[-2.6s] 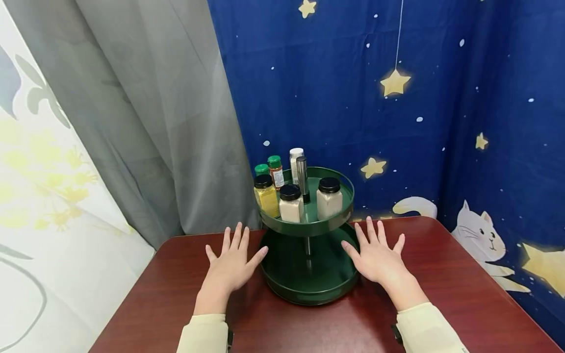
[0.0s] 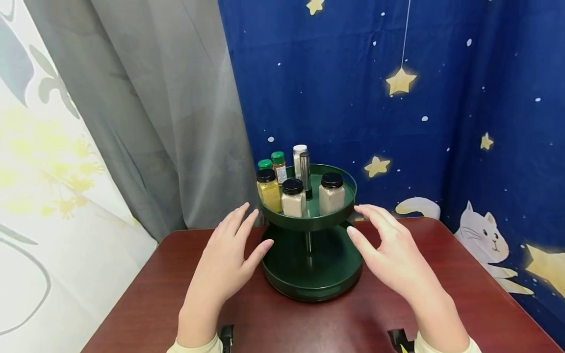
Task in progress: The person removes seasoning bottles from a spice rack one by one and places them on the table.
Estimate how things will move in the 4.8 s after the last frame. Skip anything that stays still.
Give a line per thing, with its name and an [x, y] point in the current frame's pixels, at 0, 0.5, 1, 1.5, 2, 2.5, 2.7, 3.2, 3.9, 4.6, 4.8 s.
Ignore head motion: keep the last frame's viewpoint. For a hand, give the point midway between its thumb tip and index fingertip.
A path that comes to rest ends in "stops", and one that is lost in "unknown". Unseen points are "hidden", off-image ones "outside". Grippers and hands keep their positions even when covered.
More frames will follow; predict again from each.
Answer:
black-lidded jar of gray-beige seasoning: [332, 194] [332, 194] [332, 194] [332, 194] [332, 194] [330, 194] [329, 194] [330, 192] [333, 180] [371, 225] [381, 247]
right hand: [348, 219] [342, 221] [342, 209] [328, 175] [320, 175] [320, 179] [320, 178] [321, 173] [327, 156] [364, 196] [370, 219]

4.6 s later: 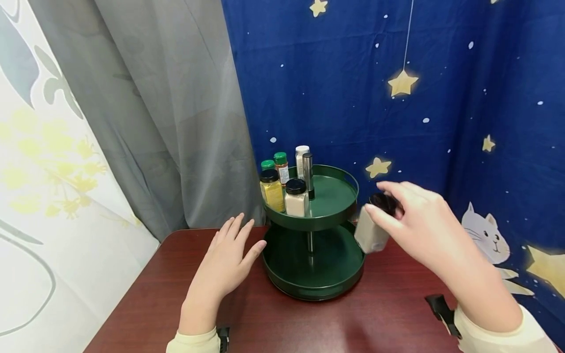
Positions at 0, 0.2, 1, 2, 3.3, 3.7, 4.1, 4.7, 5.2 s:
black-lidded jar of gray-beige seasoning: [374, 225] [384, 246] [392, 295] [405, 312] [403, 315] [402, 315] [402, 315] [405, 316] [400, 319]
right hand: [368, 196] [373, 219] [382, 282] [397, 300] [393, 302] [392, 302] [392, 302] [391, 303] [386, 295]

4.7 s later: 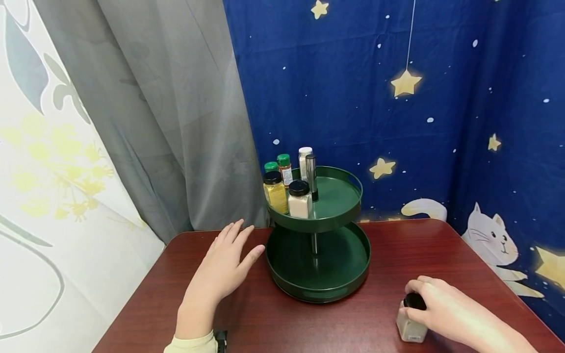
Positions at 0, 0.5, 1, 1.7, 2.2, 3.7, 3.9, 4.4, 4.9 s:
black-lidded jar of gray-beige seasoning: [412, 319] [396, 325] stops
right hand: [398, 305] [392, 297] [383, 284] [365, 268] [344, 238] [295, 193] [292, 193] [286, 199] [286, 200]

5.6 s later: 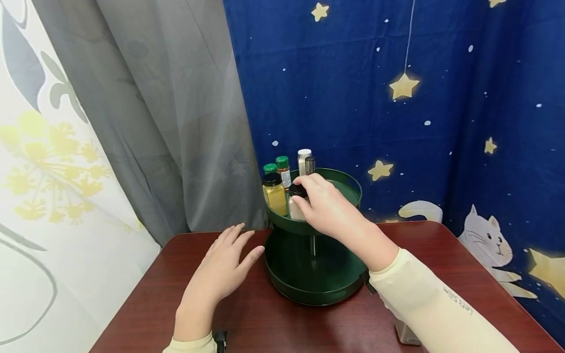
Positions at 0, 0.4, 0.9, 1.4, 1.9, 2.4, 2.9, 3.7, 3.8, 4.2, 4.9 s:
black-lidded jar of cream-white seasoning: [298, 203] [298, 203] [298, 202] [302, 198] [309, 194] [314, 202] [323, 226] [333, 253] [334, 256] [342, 262] [346, 271]
right hand: [288, 191] [287, 193] [288, 190] [293, 180] [299, 172] [307, 180] [317, 207] [326, 237] [327, 240] [334, 246] [332, 256]

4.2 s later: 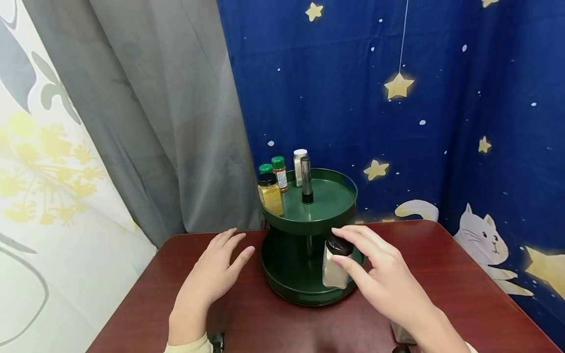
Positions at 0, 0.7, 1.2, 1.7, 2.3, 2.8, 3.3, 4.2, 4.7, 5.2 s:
black-lidded jar of cream-white seasoning: [336, 262] [341, 271] [345, 301] [351, 314] [365, 322] stops
left hand: [245, 241] [237, 242] [231, 242] unknown
right hand: [328, 246] [326, 256] [331, 289] [346, 313] [360, 318] [361, 314] [359, 316] [358, 315] stops

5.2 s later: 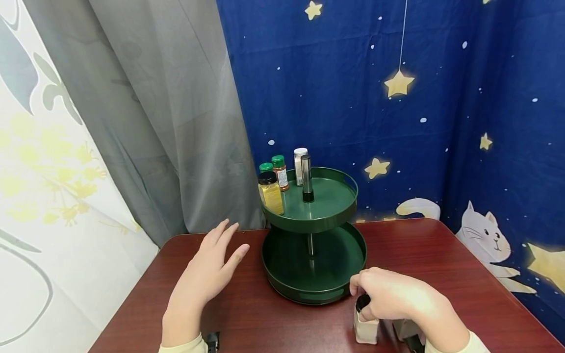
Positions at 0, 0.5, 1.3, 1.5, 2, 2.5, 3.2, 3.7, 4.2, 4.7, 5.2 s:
black-lidded jar of yellow seasoning: [270, 193] [270, 193] [270, 193] [270, 193] [270, 193] [270, 193] [270, 193] [266, 195] [276, 199] [279, 198] [283, 192]
left hand: [238, 236] [248, 233] [256, 237] [254, 235] [251, 231] [255, 230] [256, 232] [254, 234] [252, 237] unknown
right hand: [355, 312] [352, 309] [339, 293] [329, 276] [297, 225] [271, 186] [254, 179] [257, 193] [262, 187] [265, 188] [271, 179]

